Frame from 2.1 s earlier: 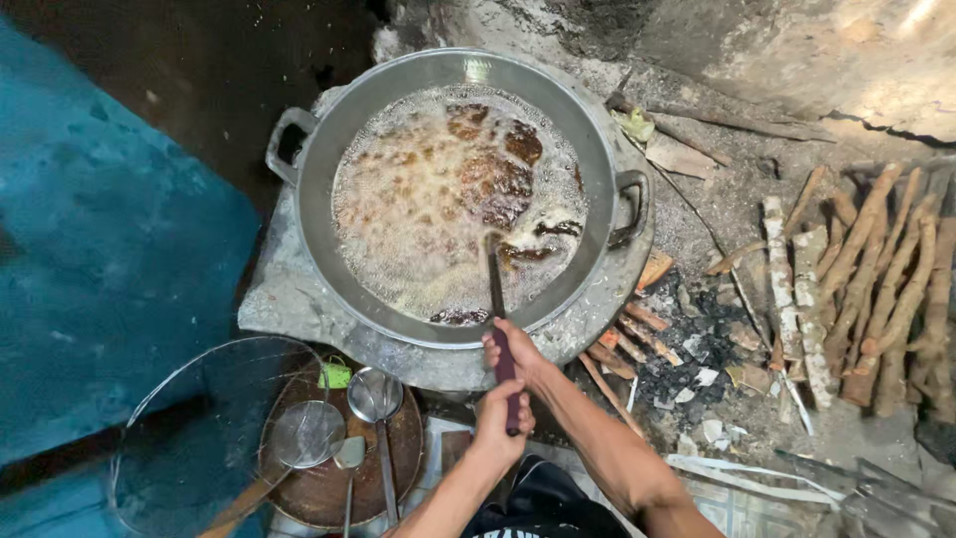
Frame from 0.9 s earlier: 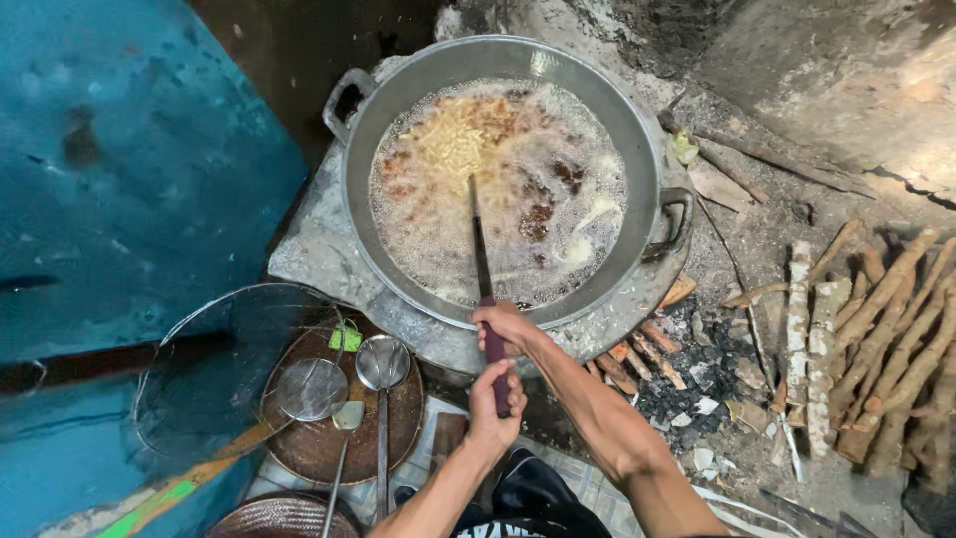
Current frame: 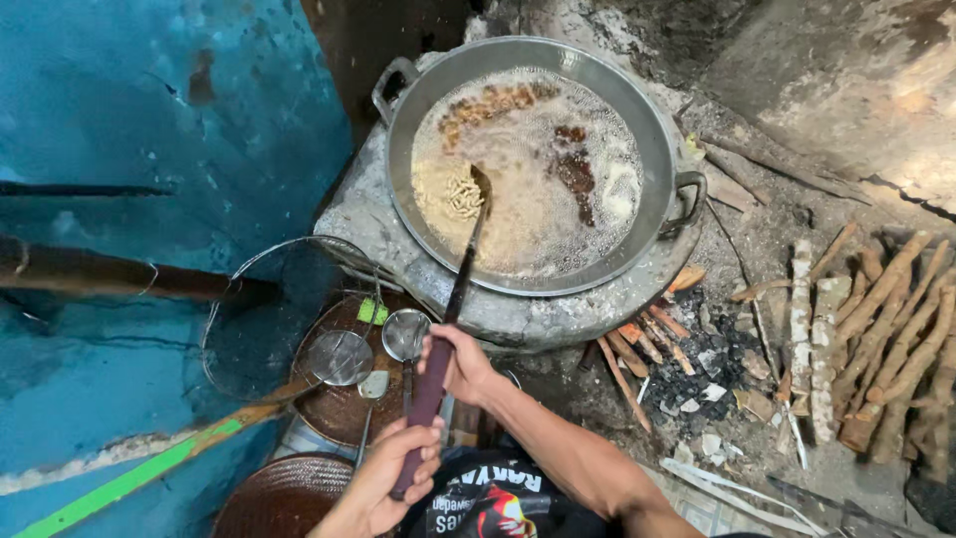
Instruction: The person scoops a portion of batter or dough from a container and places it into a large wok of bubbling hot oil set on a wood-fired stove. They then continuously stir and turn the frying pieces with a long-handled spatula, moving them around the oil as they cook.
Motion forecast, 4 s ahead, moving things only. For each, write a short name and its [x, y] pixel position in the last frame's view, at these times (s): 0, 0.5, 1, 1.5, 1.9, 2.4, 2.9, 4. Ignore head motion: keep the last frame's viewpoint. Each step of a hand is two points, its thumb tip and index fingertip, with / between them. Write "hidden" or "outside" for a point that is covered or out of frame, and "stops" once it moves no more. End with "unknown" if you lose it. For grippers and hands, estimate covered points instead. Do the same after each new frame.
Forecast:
long metal spatula with maroon handle: [454, 303] [405, 334] [417, 329] [449, 293] [470, 258] [516, 217] [554, 225] [540, 319]
right hand: [433, 329]/[430, 343] [369, 378]/[352, 390] [387, 350]/[385, 363] [412, 333]/[408, 348] [437, 283]/[436, 297] [488, 235]/[487, 247] [527, 258]/[528, 269] [513, 353]/[514, 366]

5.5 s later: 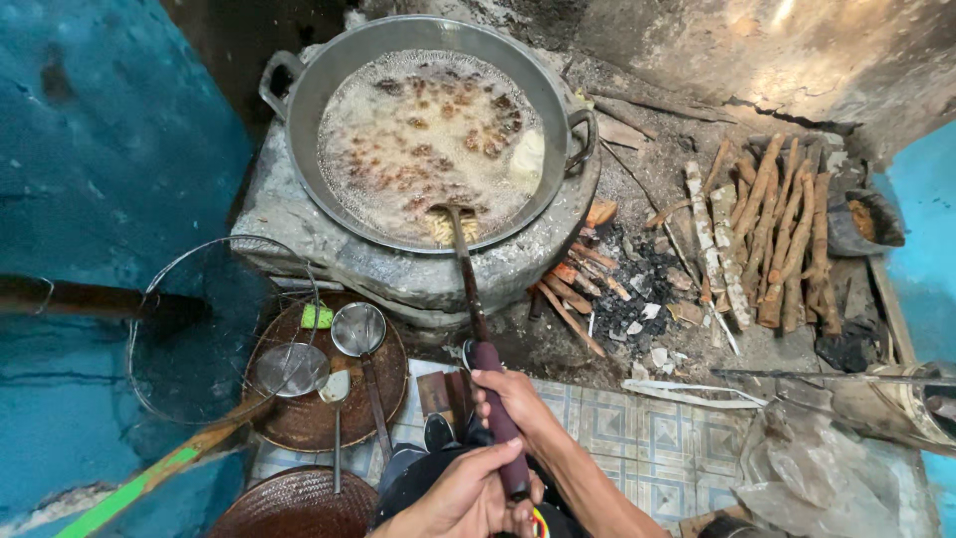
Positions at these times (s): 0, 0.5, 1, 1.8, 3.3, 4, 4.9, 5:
long metal spatula with maroon handle: [480, 324] [500, 341] [500, 355] [468, 334] [482, 309] [506, 266] [456, 217] [452, 202]
left hand: [514, 440]/[534, 477] [540, 489]/[553, 519] [528, 471]/[554, 512] [468, 413]/[470, 415] [490, 385]/[477, 368] [520, 312]/[523, 304] [471, 260]/[473, 253] [469, 252]/[470, 248]
right hand: [476, 373]/[479, 384] [518, 399]/[509, 417] [512, 402]/[505, 416] [542, 410]/[531, 405] [614, 475]/[623, 477] [539, 324]/[527, 310] [479, 284]/[475, 269] [479, 285]/[479, 272]

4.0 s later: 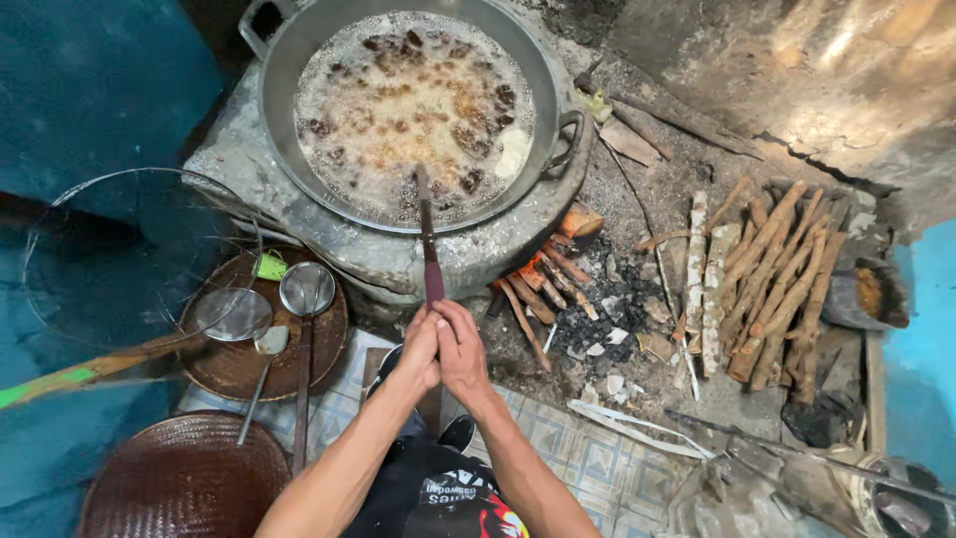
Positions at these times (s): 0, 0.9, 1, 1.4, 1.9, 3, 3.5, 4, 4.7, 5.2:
long metal spatula with maroon handle: [430, 254] [399, 192] [400, 176] [402, 158] [404, 139] [403, 188] [418, 176] [422, 164] [424, 182] [415, 193]
left hand: [441, 305]/[446, 297] [405, 240]/[411, 234] [406, 231]/[410, 228] [409, 200]/[411, 201] [406, 183]/[410, 181] [389, 245]/[392, 236] [418, 239]/[424, 222] [446, 214]/[449, 199] [453, 243]/[455, 226] [451, 253]/[452, 237]
right hand: [441, 321]/[436, 304] [403, 266]/[406, 250] [405, 268]/[413, 255] [405, 271]/[418, 253] [423, 295]/[429, 286] [410, 283]/[417, 268] [397, 267]/[419, 232] [424, 232]/[429, 219] [434, 245]/[436, 236] [442, 247]/[439, 244]

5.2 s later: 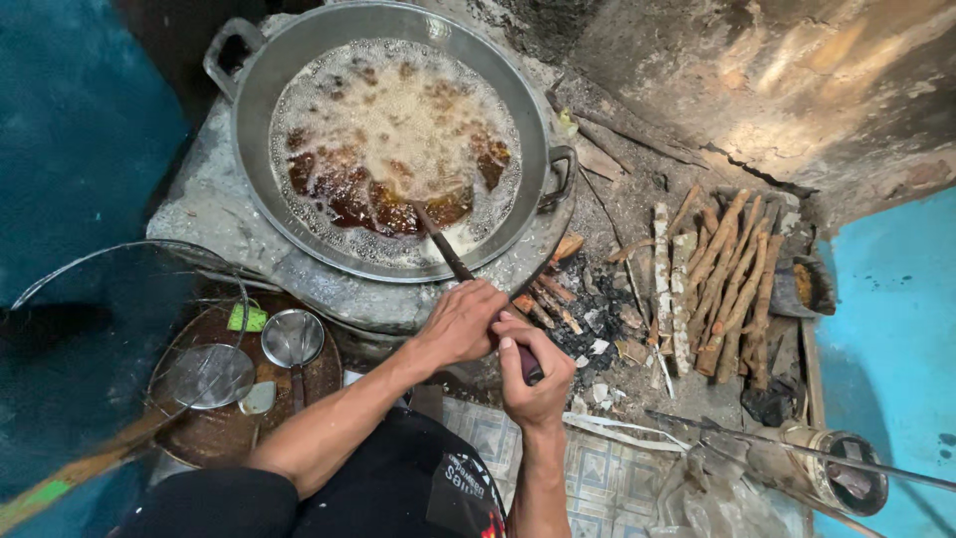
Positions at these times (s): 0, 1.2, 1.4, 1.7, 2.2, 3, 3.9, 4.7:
long metal spatula with maroon handle: [462, 273] [479, 323] [483, 326] [486, 330] [500, 356] [510, 387] [444, 299] [422, 211]
left hand: [495, 326]/[495, 311] [536, 381]/[546, 362] [540, 390]/[552, 369] [549, 409]/[561, 383] [556, 446]/[579, 431] [569, 480]/[598, 463] [478, 367]/[486, 342] [448, 270]/[457, 251]
right hand: [508, 338]/[503, 333] [562, 430]/[559, 434] [570, 451]/[567, 449] [577, 485]/[577, 477] outside outside [477, 389]/[477, 393] [435, 297]/[438, 288]

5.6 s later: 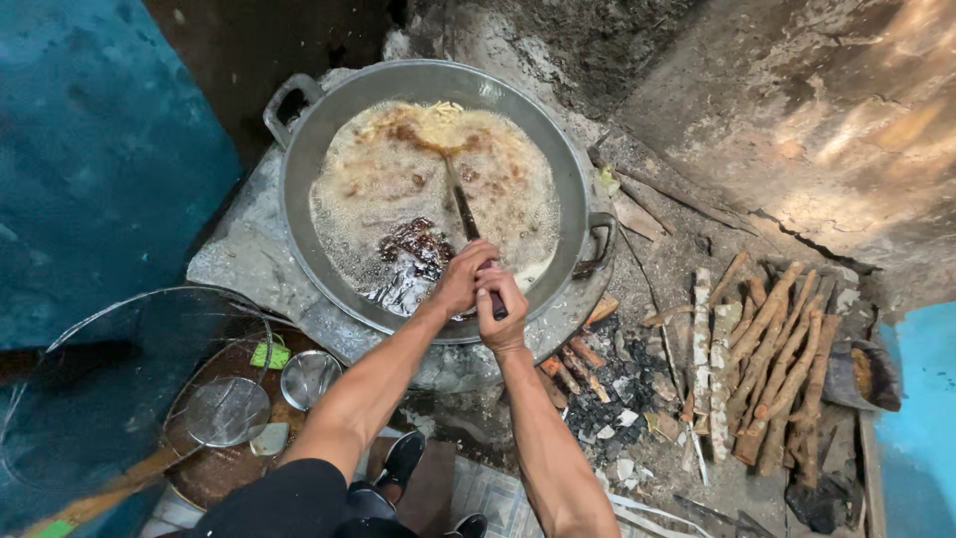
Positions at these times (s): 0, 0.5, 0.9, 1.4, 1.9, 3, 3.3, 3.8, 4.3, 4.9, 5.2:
long metal spatula with maroon handle: [471, 229] [483, 251] [493, 303] [512, 381] [522, 453] [459, 347] [442, 312] [432, 262] [451, 247] [454, 278] [459, 293]
left hand: [493, 276]/[499, 253] [504, 300]/[508, 285] [514, 353]/[517, 335] [538, 444]/[540, 427] [577, 528]/[557, 509] [492, 414]/[500, 403] [467, 379]/[483, 364] [444, 329]/[466, 303] [463, 316]/[481, 285] [465, 345]/[474, 323] [469, 369]/[478, 345]
right hand: [484, 288]/[483, 288] [498, 312]/[496, 312] [506, 376]/[503, 376] [528, 480]/[525, 480] outside [496, 456]/[497, 439] [467, 416]/[469, 400] [435, 361]/[439, 344] [454, 354]/[457, 330] [454, 388]/[458, 362] [467, 411]/[469, 383]

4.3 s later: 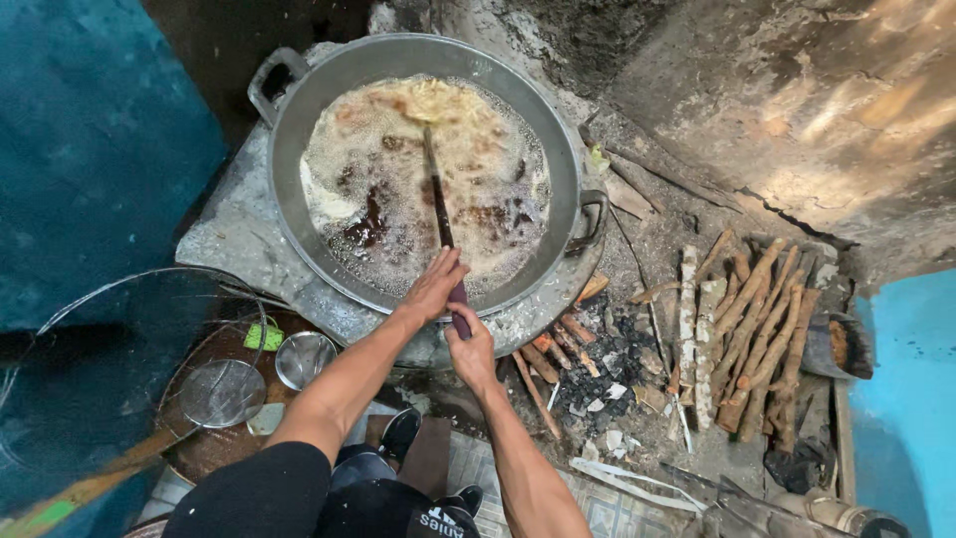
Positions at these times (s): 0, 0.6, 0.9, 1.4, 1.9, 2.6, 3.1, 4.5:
long metal spatula with maroon handle: [444, 224] [448, 255] [453, 270] [458, 307] [467, 348] [488, 382] [518, 432] [477, 346]
left hand: [457, 293]/[475, 262] [460, 321]/[468, 300] [464, 345]/[472, 321] [474, 385]/[480, 360] [485, 429]/[491, 400] [542, 491]/[533, 455] outside/[570, 526] [519, 400]/[521, 384]
right hand: [449, 330]/[451, 307] [450, 363]/[453, 337] [463, 385]/[465, 358] [476, 438]/[476, 406] [490, 500]/[493, 464] outside/[525, 502] outside [516, 450]/[498, 438]

